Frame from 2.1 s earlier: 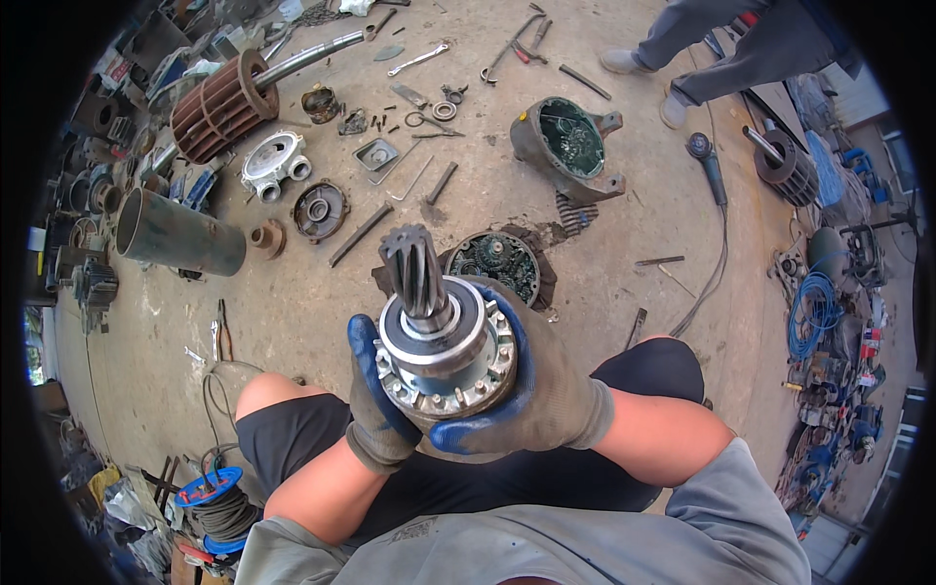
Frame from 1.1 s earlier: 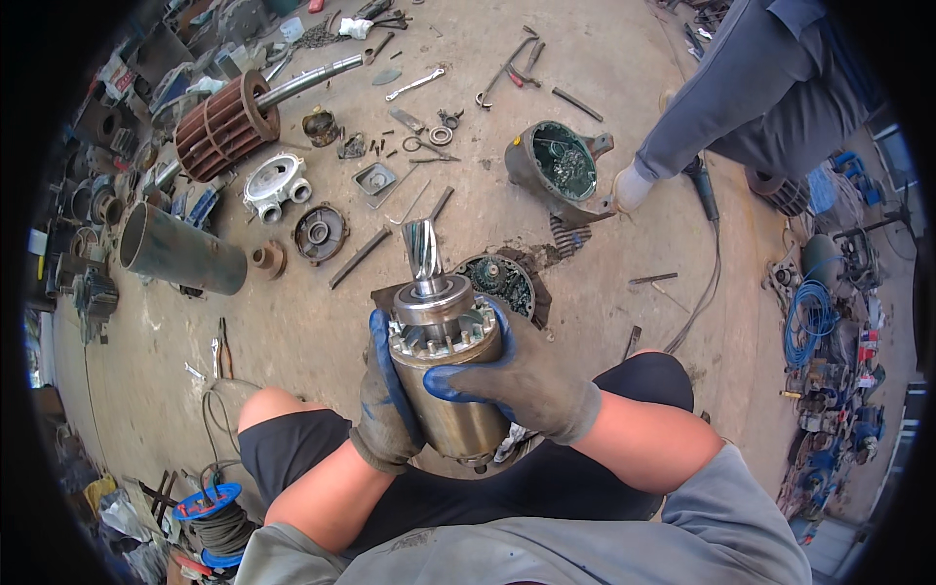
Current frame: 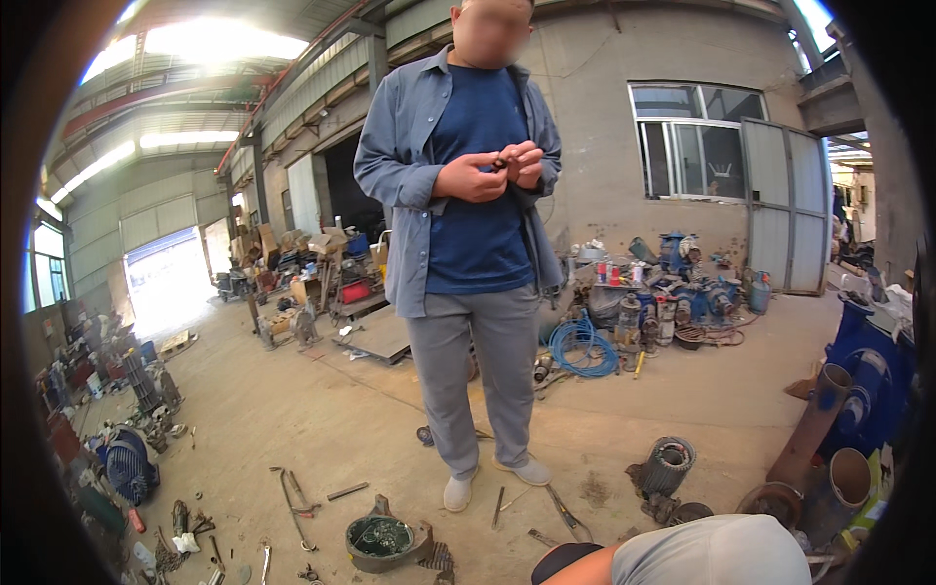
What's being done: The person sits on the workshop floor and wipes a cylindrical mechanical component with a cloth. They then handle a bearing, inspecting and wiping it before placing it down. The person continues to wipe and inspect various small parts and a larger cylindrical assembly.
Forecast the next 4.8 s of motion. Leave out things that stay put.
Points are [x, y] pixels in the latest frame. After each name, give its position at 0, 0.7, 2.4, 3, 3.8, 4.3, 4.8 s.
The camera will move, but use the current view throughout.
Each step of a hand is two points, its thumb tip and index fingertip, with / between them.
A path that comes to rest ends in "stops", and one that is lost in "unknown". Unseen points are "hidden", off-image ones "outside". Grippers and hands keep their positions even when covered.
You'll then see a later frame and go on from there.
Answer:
black rubber oil seal ring: [499, 164] [499, 164] [499, 164] [499, 164] [499, 164] [555, 441] [610, 520]
left hand: [402, 578]/[435, 564] [466, 528]/[501, 515] outside/[527, 561] outside/[538, 571] stops
right hand: [548, 526]/[540, 507] [517, 543]/[514, 512] outside/[544, 554] [586, 572]/[591, 527] [554, 454]/[561, 430] [552, 452]/[553, 441] [620, 502]/[593, 492]

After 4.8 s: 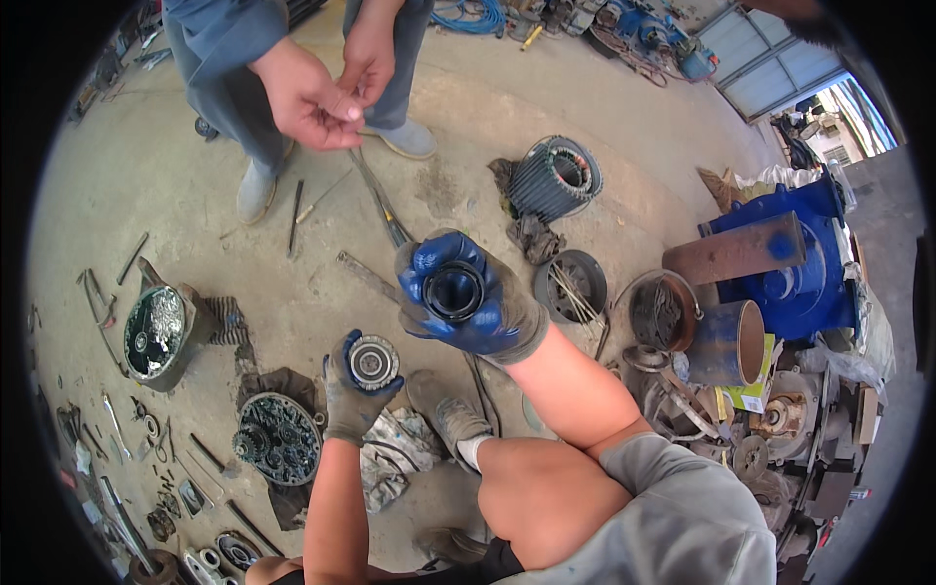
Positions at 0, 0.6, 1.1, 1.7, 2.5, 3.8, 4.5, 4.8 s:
black rubber oil seal ring: [453, 291] [404, 358] [390, 371] [380, 370] [400, 359] [372, 366] stops
black rubber oil seal ring: [453, 294] [410, 354] [399, 367] [384, 365] [412, 353] hidden hidden hidden
right hand: [484, 303]/[417, 254] [435, 418]/[367, 320] [396, 430]/[356, 340] [377, 416]/[354, 329] [392, 410]/[374, 313] [392, 388]/[378, 341] [396, 377]/[372, 332] [401, 369]/[373, 336]

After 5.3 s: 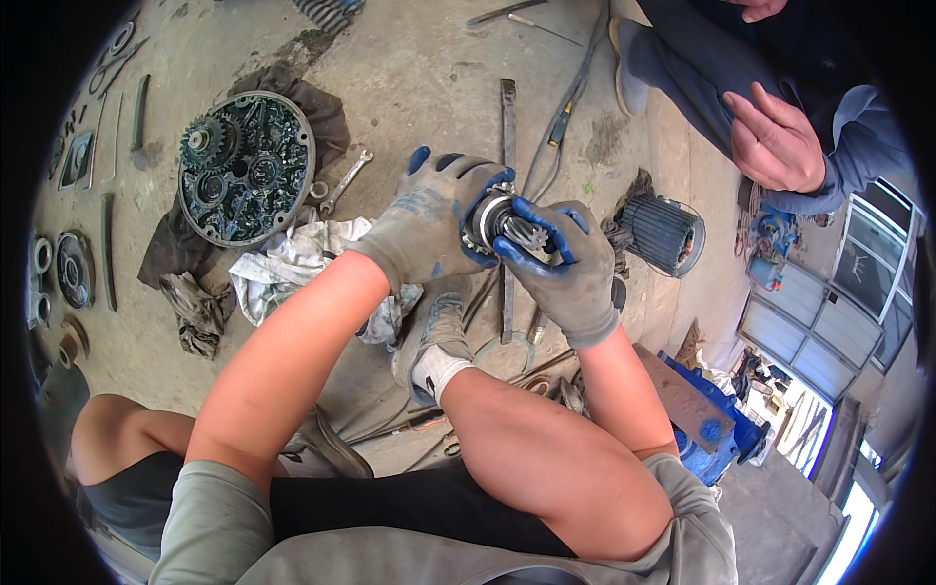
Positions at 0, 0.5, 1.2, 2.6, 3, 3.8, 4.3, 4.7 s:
black rubber oil seal ring: [507, 225] [507, 226] [499, 227] [455, 200] [459, 203] [473, 199] [475, 202] [491, 201]
left hand: [490, 254]/[503, 172] [488, 253]/[502, 172] [466, 261]/[487, 167] [430, 213]/[449, 176] [442, 218]/[451, 175] [445, 218]/[454, 174] [447, 215]/[460, 173] [461, 216]/[483, 169]
right hand: [508, 249]/[525, 207] [500, 255]/[527, 201] [504, 258]/[533, 214] [473, 229]/[496, 194] [472, 233]/[493, 196] [483, 235]/[510, 208] [483, 236]/[513, 210] [490, 234]/[521, 202]

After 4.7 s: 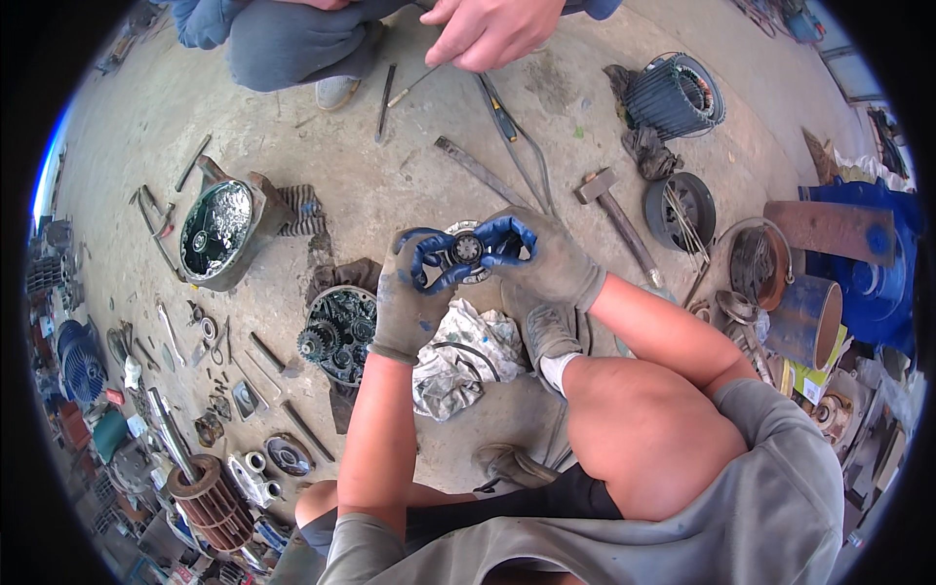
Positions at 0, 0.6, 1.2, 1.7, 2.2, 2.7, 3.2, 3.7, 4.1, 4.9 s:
black rubber oil seal ring: [468, 249] [470, 268] [468, 266] [465, 264] [470, 265] [470, 267] [470, 267] hidden hidden [424, 300]
black rubber oil seal ring: hidden [479, 254] [507, 226] [547, 201] [479, 258] stops
left hand: [461, 273]/[442, 238] [470, 292]/[438, 223] [484, 281]/[461, 208] [483, 278]/[469, 222] [480, 281]/[462, 225] [482, 286]/[456, 223] [475, 284]/[456, 230] [466, 293]/[443, 246] [471, 293]/[448, 249] [447, 301]/[433, 272]
right hand: [487, 267]/[487, 229] [481, 288]/[470, 246] [521, 238]/[490, 214] [577, 191]/[512, 195] [489, 287]/[477, 236] [486, 288]/[470, 243] [489, 282]/[472, 238] [486, 278]/[473, 241] [493, 276]/[480, 237] [486, 283]/[480, 234]

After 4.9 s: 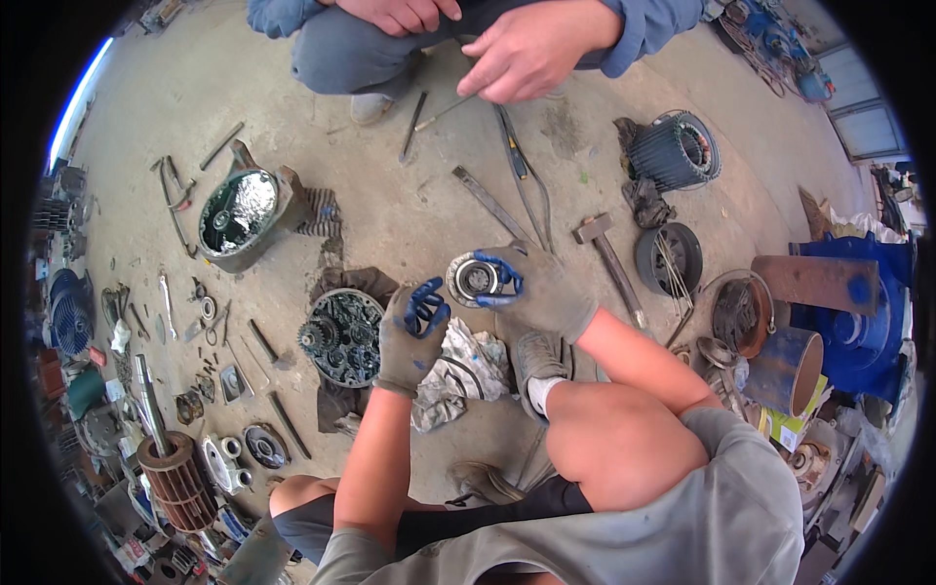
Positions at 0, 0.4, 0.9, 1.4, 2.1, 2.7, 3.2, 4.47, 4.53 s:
black rubber oil seal ring: [426, 310] [437, 303] [442, 302] [447, 298] hidden hidden hidden hidden hidden
left hand: [447, 314]/[438, 285] [457, 306]/[444, 273] [463, 308]/[443, 269] [463, 306]/[446, 269] [471, 304]/[453, 278] [470, 296]/[456, 282] [473, 298]/[460, 277] [463, 293]/[451, 269] [462, 295]/[450, 271]

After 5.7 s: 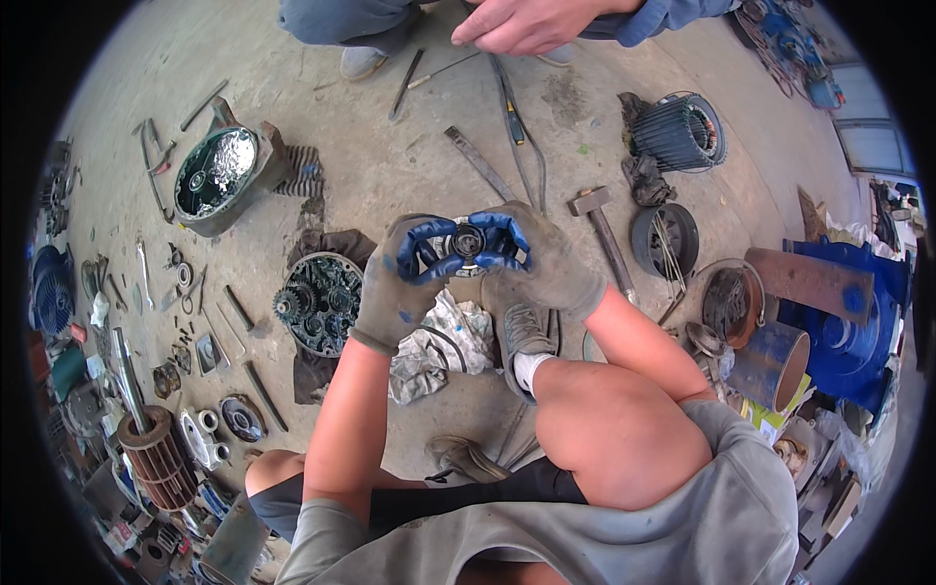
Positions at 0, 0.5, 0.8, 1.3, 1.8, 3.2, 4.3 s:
black rubber oil seal ring: [468, 241] [463, 236] [409, 235] [390, 296] [377, 345] [368, 329] [370, 409]
left hand: [461, 263]/[445, 223] [442, 245]/[436, 229] [395, 250]/[407, 248] [367, 362]/[380, 343] [367, 364]/[372, 346] [339, 377]/[361, 359] [332, 411]/[379, 379]
right hand: [486, 269]/[483, 216] [489, 263]/[482, 215] [483, 253]/[481, 202] [408, 372]/[364, 337] [412, 372]/[369, 314] [365, 350]/[351, 314] [390, 431]/[348, 382]

